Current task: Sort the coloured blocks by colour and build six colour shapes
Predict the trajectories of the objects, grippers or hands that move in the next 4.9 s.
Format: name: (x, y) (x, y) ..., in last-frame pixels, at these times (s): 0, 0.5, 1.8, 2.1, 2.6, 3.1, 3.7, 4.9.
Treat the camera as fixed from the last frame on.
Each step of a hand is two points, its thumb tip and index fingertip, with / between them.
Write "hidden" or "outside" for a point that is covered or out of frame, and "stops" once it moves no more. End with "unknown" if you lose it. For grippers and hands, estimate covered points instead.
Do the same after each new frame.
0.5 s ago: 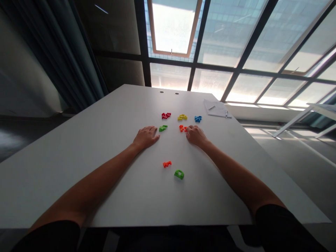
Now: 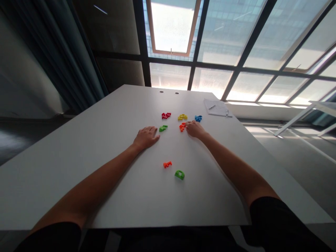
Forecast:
orange block: (167, 165) (167, 165) (176, 143) (184, 137) (184, 138) (186, 135) (187, 134) (187, 130)

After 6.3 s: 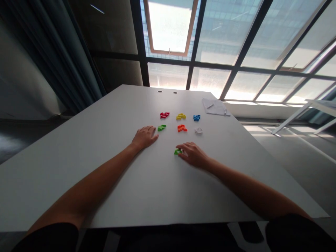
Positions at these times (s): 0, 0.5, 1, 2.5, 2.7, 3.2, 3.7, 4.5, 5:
green arch block: (177, 151) (181, 144) (172, 138) (166, 128) stops
left hand: (156, 134)/(156, 129) (156, 134)/(156, 129) (157, 134)/(157, 129) (154, 138)/(154, 132) (158, 149)/(160, 142) (168, 166)/(171, 146) (168, 165)/(171, 146) unknown
right hand: (178, 155)/(175, 151) (183, 147)/(181, 142) (173, 145)/(170, 139) (189, 155)/(183, 153) (189, 154)/(183, 152) (182, 168)/(179, 148) stops

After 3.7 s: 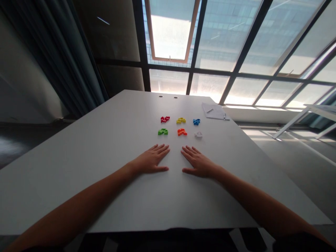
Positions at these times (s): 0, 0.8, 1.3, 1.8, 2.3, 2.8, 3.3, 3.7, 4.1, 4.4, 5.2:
right hand: (180, 172)/(179, 151) (180, 172)/(179, 152) (180, 171)/(179, 152) (181, 171)/(179, 152) (189, 156)/(182, 152) (190, 152)/(185, 151) (187, 157)/(183, 152) stops

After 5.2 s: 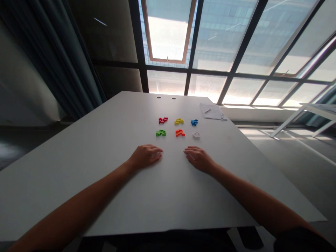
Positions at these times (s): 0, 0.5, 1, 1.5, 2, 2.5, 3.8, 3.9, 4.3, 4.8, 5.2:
orange block: (180, 131) (180, 131) (180, 131) (180, 131) (180, 131) (180, 131) (180, 131) (180, 131) (180, 131) (180, 132) (177, 139)
orange block: (183, 134) (183, 134) (183, 134) (183, 134) (183, 134) (183, 134) (183, 134) (183, 134) (183, 134) (183, 135) (183, 142)
orange block: (177, 134) (177, 134) (177, 134) (177, 134) (177, 134) (177, 134) (177, 134) (177, 134) (177, 134) (178, 135) (173, 141)
red block cluster: (163, 120) (163, 120) (163, 120) (163, 120) (163, 120) (163, 120) (173, 120) (174, 120) (171, 127) (177, 125) (177, 129)
yellow block cluster: (179, 122) (179, 122) (179, 122) (179, 122) (179, 122) (179, 122) (178, 122) (178, 122) (177, 128) (179, 129) (178, 135)
blue block cluster: (194, 122) (194, 122) (194, 122) (194, 122) (194, 122) (194, 122) (194, 122) (194, 122) (194, 122) (185, 129) (183, 131)
left hand: (160, 154)/(162, 153) (140, 134)/(142, 133) (142, 134)/(145, 132) (143, 134)/(145, 132) (143, 134)/(145, 132) (143, 134)/(144, 132) (175, 122)/(175, 119) (175, 122)/(176, 120) (174, 121)/(175, 120) (177, 127)/(180, 126) (174, 132)/(178, 129)
right hand: (187, 156)/(182, 153) (210, 134)/(205, 133) (208, 136)/(206, 133) (209, 136)/(206, 133) (209, 136)/(206, 133) (208, 135)/(207, 133) (179, 121)/(179, 119) (179, 121)/(179, 120) (185, 125)/(183, 121) (186, 133)/(185, 128) (181, 136)/(181, 128)

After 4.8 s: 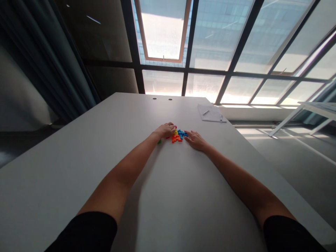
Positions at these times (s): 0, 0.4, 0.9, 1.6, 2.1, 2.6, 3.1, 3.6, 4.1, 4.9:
orange block: (176, 138) (173, 146) (173, 146) (172, 146) (173, 148) (172, 150) (172, 152) hidden hidden hidden
orange block: (180, 141) (180, 148) (180, 149) (181, 151) (180, 151) (181, 153) (181, 153) (179, 157) stops
orange block: (174, 141) (169, 148) (169, 149) (169, 149) (169, 150) (168, 152) (167, 151) (167, 154) (167, 157) hidden
green arch block: (160, 142) hidden hidden hidden (163, 143) (163, 145) (162, 148) (160, 150) hidden hidden
red block cluster: (174, 129) (173, 134) (168, 131) (171, 133) (170, 135) stops
yellow block cluster: (176, 132) (175, 140) (171, 141) (172, 139) (172, 140) (172, 142) (170, 142) (168, 147) (168, 145) hidden
blue block cluster: (182, 134) (179, 138) (177, 140) (179, 142) (179, 143) (179, 145) (178, 145) (175, 146) (176, 147) (178, 147)
white block cluster: (194, 141) (194, 141) (194, 141) (194, 141) (194, 141) (194, 141) (194, 141) (194, 141) (194, 141) (184, 149)
left hand: (174, 130)/(177, 129) (171, 136)/(175, 133) (174, 148)/(174, 134) (174, 140)/(172, 130) (170, 150)/(168, 133) (170, 156)/(167, 133) (170, 157)/(167, 134) (169, 158)/(171, 136) (172, 150)/(172, 134) (187, 154)/(184, 141)
right hand: (183, 137)/(183, 131) (178, 141)/(178, 132) (171, 147)/(171, 135) (178, 139)/(179, 131) (179, 138)/(179, 132) (178, 141)/(177, 133) (176, 142)/(177, 134) (172, 148)/(171, 137) (185, 134)/(182, 133) (187, 132)/(183, 133)

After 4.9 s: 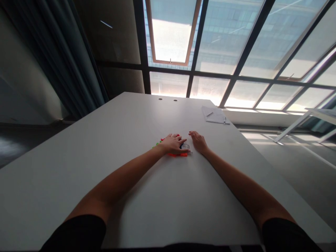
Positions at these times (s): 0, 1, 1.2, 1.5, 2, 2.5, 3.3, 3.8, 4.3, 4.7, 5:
orange block: (184, 155) hidden hidden hidden hidden hidden (140, 148) stops
green arch block: hidden (162, 146) (162, 146) (159, 147) (152, 145) (137, 142) (125, 137) stops
green block cluster: (158, 144) (156, 148) (156, 149) (155, 148) (149, 147) (134, 144) (121, 139) stops
red block cluster: (176, 136) (166, 141) (166, 141) (164, 141) (155, 139) (141, 137) (129, 132) (137, 133) stops
yellow block cluster: hidden (169, 139) (169, 139) (168, 139) (160, 138) (146, 136) (134, 131) (132, 138) stops
blue block cluster: (182, 146) hidden hidden hidden hidden hidden (145, 138) (139, 140) stops
white block cluster: (188, 148) hidden hidden hidden hidden hidden (147, 143) stops
left hand: (190, 153)/(188, 141) (193, 148)/(192, 143) (192, 149)/(191, 143) (190, 149)/(189, 143) (181, 148)/(181, 143) (165, 146)/(167, 140) (150, 141)/(154, 134) (160, 148)/(163, 141) (168, 160)/(170, 148) (169, 165)/(169, 148) (169, 165)/(170, 147)
right hand: (191, 132)/(187, 133) (192, 131)/(188, 134) (191, 132)/(188, 134) (191, 133)/(188, 134) (191, 133)/(187, 134) (190, 133)/(187, 134) (188, 138)/(185, 136) (187, 148)/(184, 145) (187, 147)/(183, 146) (182, 163)/(183, 146) unknown

